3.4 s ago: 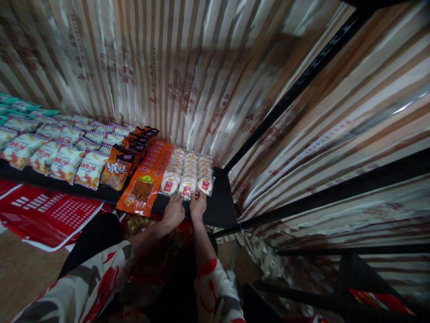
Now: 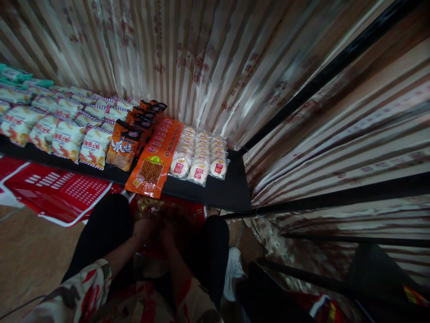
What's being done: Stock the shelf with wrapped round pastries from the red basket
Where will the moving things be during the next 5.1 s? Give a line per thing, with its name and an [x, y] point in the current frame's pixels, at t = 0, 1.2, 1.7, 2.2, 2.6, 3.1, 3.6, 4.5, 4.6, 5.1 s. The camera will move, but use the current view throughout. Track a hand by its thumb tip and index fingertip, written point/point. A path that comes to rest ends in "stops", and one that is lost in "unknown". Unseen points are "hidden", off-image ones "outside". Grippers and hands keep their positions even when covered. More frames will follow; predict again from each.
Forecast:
wrapped round white pastry with red label: hidden [164, 216] [173, 219] [180, 215] [194, 208] [209, 199] [219, 190] [222, 181] [222, 181] [221, 177]
left hand: [152, 223]/[156, 219] [158, 213]/[159, 212] [165, 214]/[167, 213] [172, 210]/[174, 209] [184, 204]/[185, 202] [196, 198]/[199, 194] [207, 196]/[211, 187] [214, 194]/[218, 185] stops
right hand: [161, 224]/[157, 219] [171, 219]/[170, 216] unknown

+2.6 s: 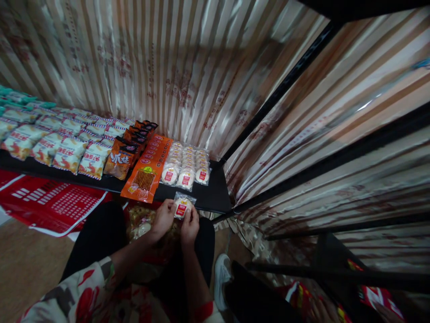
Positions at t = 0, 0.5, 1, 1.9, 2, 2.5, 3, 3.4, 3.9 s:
wrapped round white pastry with red label: [183, 207] [195, 199] [203, 192] [205, 185] [205, 185] [205, 182] stops
left hand: [174, 205]/[175, 204] [184, 200]/[187, 197] [193, 198]/[196, 190] [199, 196]/[202, 189] [199, 196]/[203, 189] [200, 197]/[203, 188] [200, 195]/[203, 187] [201, 197]/[203, 187] [202, 198]/[206, 192]
right hand: [190, 211]/[190, 205] [202, 202]/[202, 199] [210, 195]/[210, 193] [212, 188]/[211, 187] [212, 188]/[211, 187] [211, 184]/[210, 183] [209, 183]/[209, 182] [209, 184]/[209, 181] [209, 188]/[209, 184]

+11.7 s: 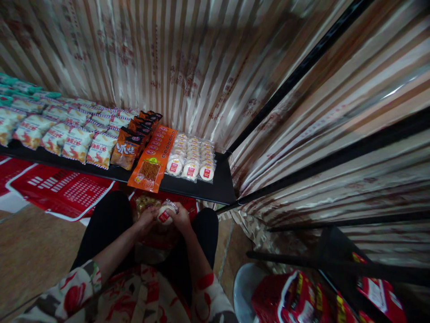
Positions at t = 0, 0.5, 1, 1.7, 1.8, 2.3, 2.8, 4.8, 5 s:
wrapped round white pastry with red label: [167, 213] [169, 209] [172, 207] [174, 205] [175, 204] [185, 197] [201, 191] [208, 176] [209, 176]
right hand: [168, 210]/[169, 206] [171, 210]/[174, 207] [173, 211]/[175, 208] [177, 208]/[179, 201] [178, 207]/[179, 200] [190, 200]/[193, 194] [205, 193]/[208, 188] [212, 180]/[214, 178] [212, 180]/[214, 178]

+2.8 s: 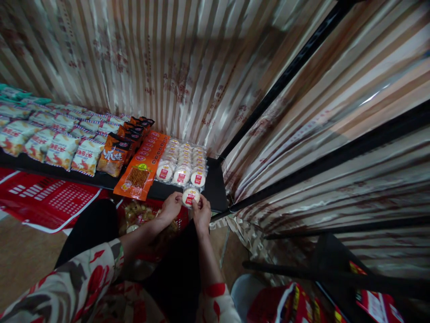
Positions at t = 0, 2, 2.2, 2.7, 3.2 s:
wrapped round white pastry with red label: [191, 197] [199, 182] stops
left hand: [180, 201]/[184, 198] [193, 191]/[196, 184] [192, 193]/[194, 184] [189, 198]/[194, 195] [178, 207]/[181, 208]
right hand: [195, 200]/[199, 195] [203, 186]/[205, 184] [203, 186]/[206, 184] [204, 191]/[206, 187] [181, 206]/[179, 201]

